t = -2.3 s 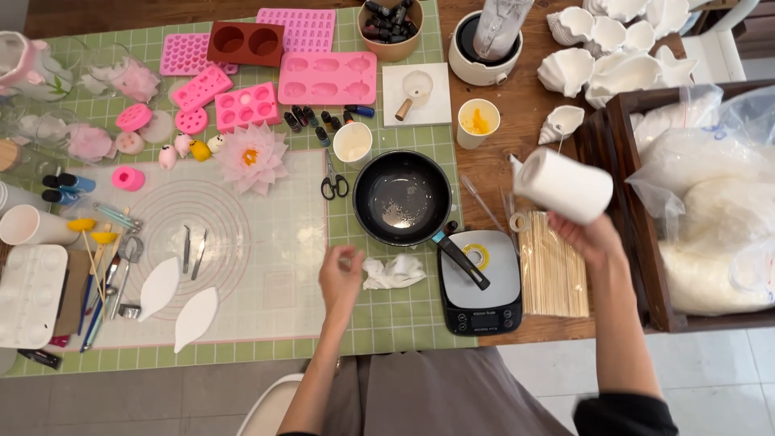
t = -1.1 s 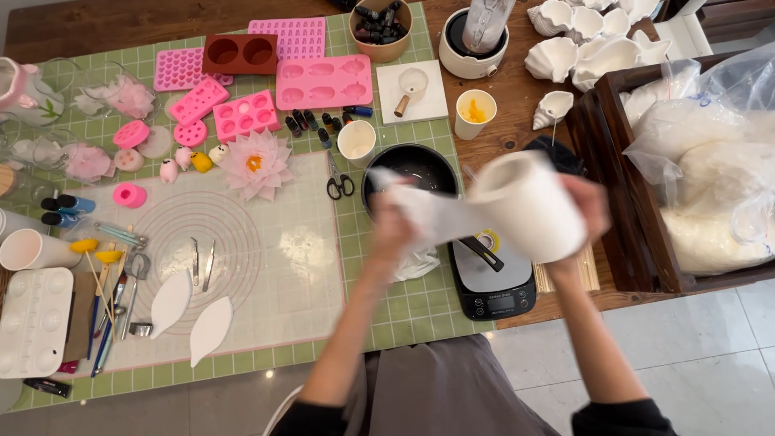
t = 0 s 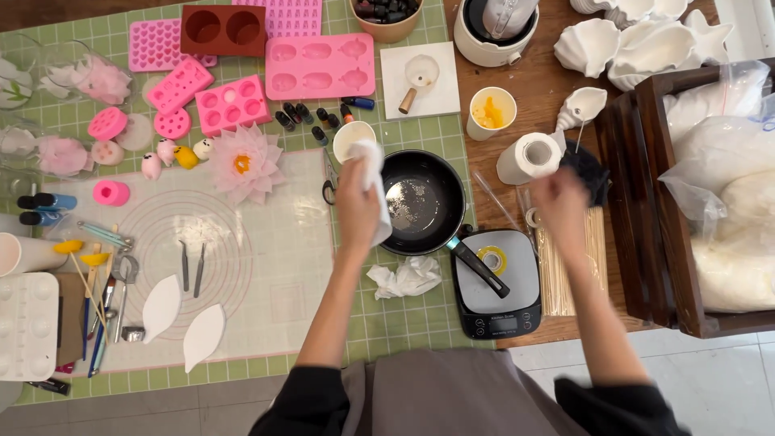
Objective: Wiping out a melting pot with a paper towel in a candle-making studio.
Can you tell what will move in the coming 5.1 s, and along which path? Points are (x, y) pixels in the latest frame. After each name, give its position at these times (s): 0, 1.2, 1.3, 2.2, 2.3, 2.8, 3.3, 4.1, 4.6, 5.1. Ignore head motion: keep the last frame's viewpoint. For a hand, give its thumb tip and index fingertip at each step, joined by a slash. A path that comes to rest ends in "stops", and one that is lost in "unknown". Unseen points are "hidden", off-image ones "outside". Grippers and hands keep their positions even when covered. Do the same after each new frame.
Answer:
white paper towel sheet: (374, 188) (438, 176) (432, 172) (430, 173) (433, 176) (420, 162) (440, 171) (437, 190) stops
left hand: (370, 186)/(363, 161) (441, 157)/(442, 153) (434, 154)/(435, 150) (431, 155)/(436, 151) (437, 156)/(439, 154) (434, 153)/(436, 150) (444, 161)/(448, 155) (426, 165)/(422, 163) (439, 165)/(436, 160) (427, 162)/(425, 158)
right hand: (538, 178)/(543, 183) (470, 261)/(479, 255) (471, 261)/(480, 253) stops

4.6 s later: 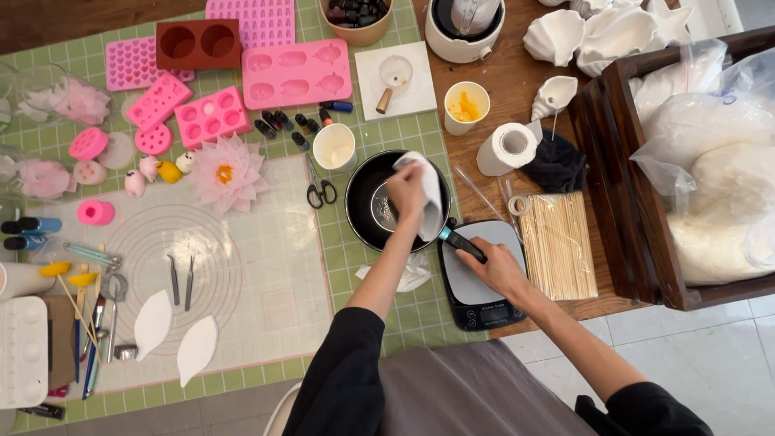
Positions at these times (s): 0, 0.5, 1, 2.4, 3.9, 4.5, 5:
white paper towel sheet: (425, 193) (422, 190) (391, 227) (393, 230) (429, 238) (410, 245) (327, 198)
black melting pan with teal-trimmed handle: (397, 201) (394, 204) (398, 203) (405, 204) (397, 202) (395, 203) (419, 165)
left hand: (419, 167)/(417, 162) (408, 164)/(406, 161) (401, 239)/(401, 238) (397, 241)/(407, 241) (439, 237)/(436, 224) (414, 241)/(414, 231) (310, 194)/(305, 175)
right hand: (460, 254)/(469, 249) (458, 256)/(466, 247) (459, 255)/(469, 251) (467, 258)/(477, 253) (458, 257)/(468, 253) (454, 256)/(470, 262) (483, 241)/(488, 267)

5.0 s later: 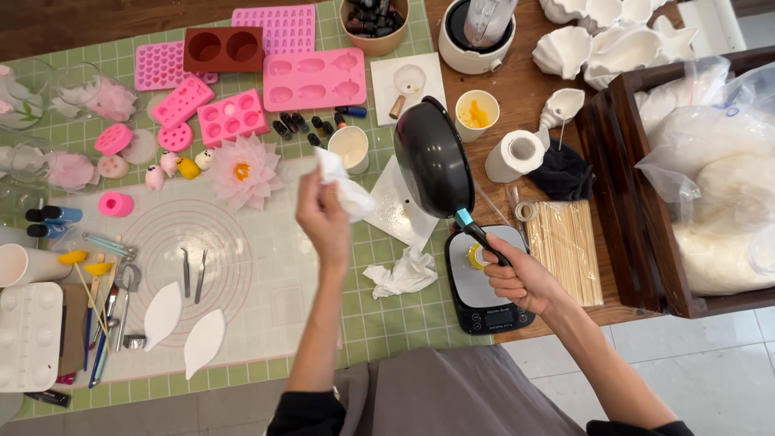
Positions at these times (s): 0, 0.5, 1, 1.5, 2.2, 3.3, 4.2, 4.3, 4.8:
white paper towel sheet: (345, 187) (440, 185) (388, 144) (379, 202) (371, 242) (353, 214) (435, 166) (441, 169) (426, 165)
black melting pan with teal-trimmed handle: (434, 160) (419, 162) (424, 195) (415, 181) (432, 166) (410, 203) (414, 211) stops
left hand: (329, 182)/(325, 164) (429, 200)/(450, 183) (377, 144)/(392, 129) (375, 181)/(389, 176) (361, 239)/(370, 223) (362, 215)/(351, 216) (423, 165)/(438, 156) (436, 163)/(441, 162) (419, 167)/(420, 161)
right hand: (494, 235)/(499, 260) (491, 244)/(502, 272) (502, 265)/(519, 291) (501, 260)/(515, 287) (483, 243)/(496, 265) (461, 262)/(478, 268) (478, 253)/(492, 251) stops

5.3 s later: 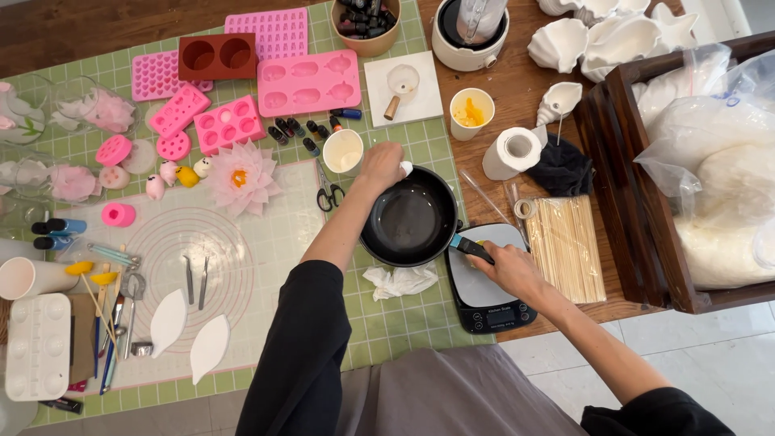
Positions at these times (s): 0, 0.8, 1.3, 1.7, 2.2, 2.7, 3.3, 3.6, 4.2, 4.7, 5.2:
white paper towel sheet: (404, 168) (443, 184) (418, 168) (417, 170) (414, 172) (384, 172) (369, 182) (408, 224) (359, 234) (394, 180) (406, 212)
black melting pan with teal-trimmed handle: (407, 216) (404, 216) (402, 216) (397, 218) (402, 219) (412, 218) (415, 154) (406, 166) (398, 205) stops
left hand: (399, 171)/(396, 166) (443, 175)/(443, 178) (403, 168)/(412, 165) (448, 210)/(448, 211) (408, 173)/(412, 166) (386, 177)/(378, 171) (375, 185)/(369, 188) (404, 212)/(400, 213) (359, 230)/(358, 218) (390, 190)/(392, 180) (400, 220)/(402, 220)
right hand: (471, 259)/(488, 258) (471, 259)/(486, 257) (468, 255)/(486, 253) (464, 256)/(482, 257) (470, 258)/(491, 253) (485, 267)/(507, 266) (461, 229)/(479, 238) (450, 236)/(467, 246) (444, 264)/(459, 275) (441, 262)/(457, 271) (444, 261)/(459, 268)

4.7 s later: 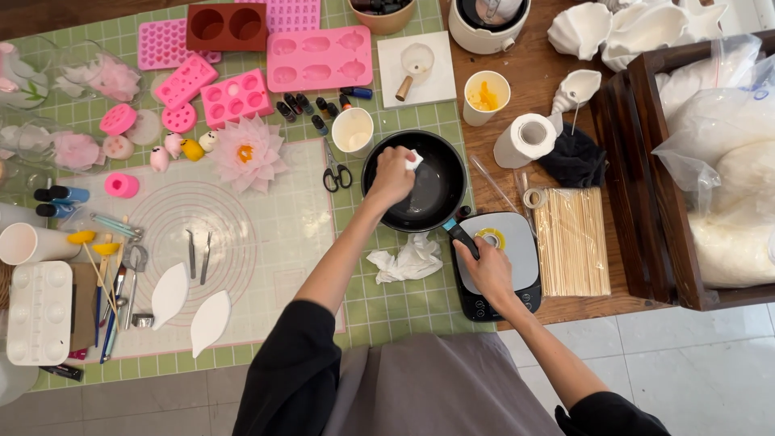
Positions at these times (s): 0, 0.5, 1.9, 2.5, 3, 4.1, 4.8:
white paper towel sheet: (412, 160) (420, 194) (409, 264) (356, 248) (425, 290) (748, 327) outside
crumpled white tissue: (406, 259) (406, 259) (409, 264) (357, 251) (425, 293) outside outside
left hand: (407, 171)/(410, 160) (415, 202)/(416, 202) (406, 280)/(416, 260) (346, 265)/(355, 248) (408, 311)/(421, 291) (743, 322)/(733, 308) outside
right hand: (456, 244)/(471, 254) (459, 244)/(474, 252) (468, 244)/(479, 246) (548, 289)/(532, 286) (461, 311)/(451, 312) (750, 354)/outside outside

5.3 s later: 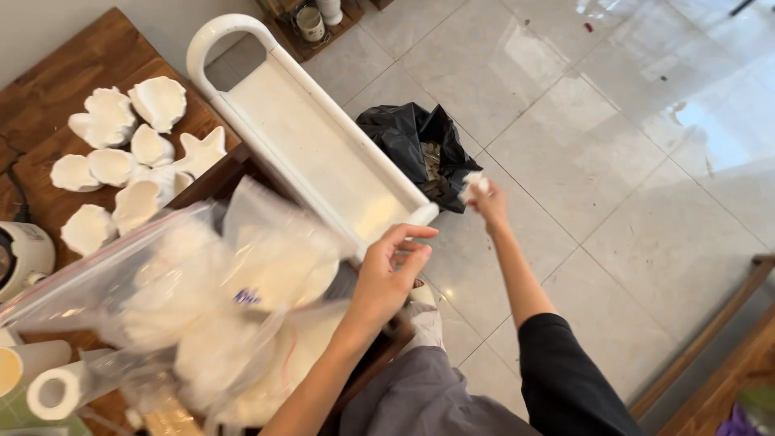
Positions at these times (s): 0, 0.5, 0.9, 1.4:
white paper towel sheet: (473, 187) (426, 152) hidden hidden
crumpled white tissue: (473, 187) (426, 152) hidden hidden
left hand: (426, 254)/(435, 240) (436, 215)/(444, 212) (403, 267)/(414, 259) outside
right hand: (471, 185)/(473, 181) (449, 180)/(454, 172) (420, 164)/(415, 164) outside

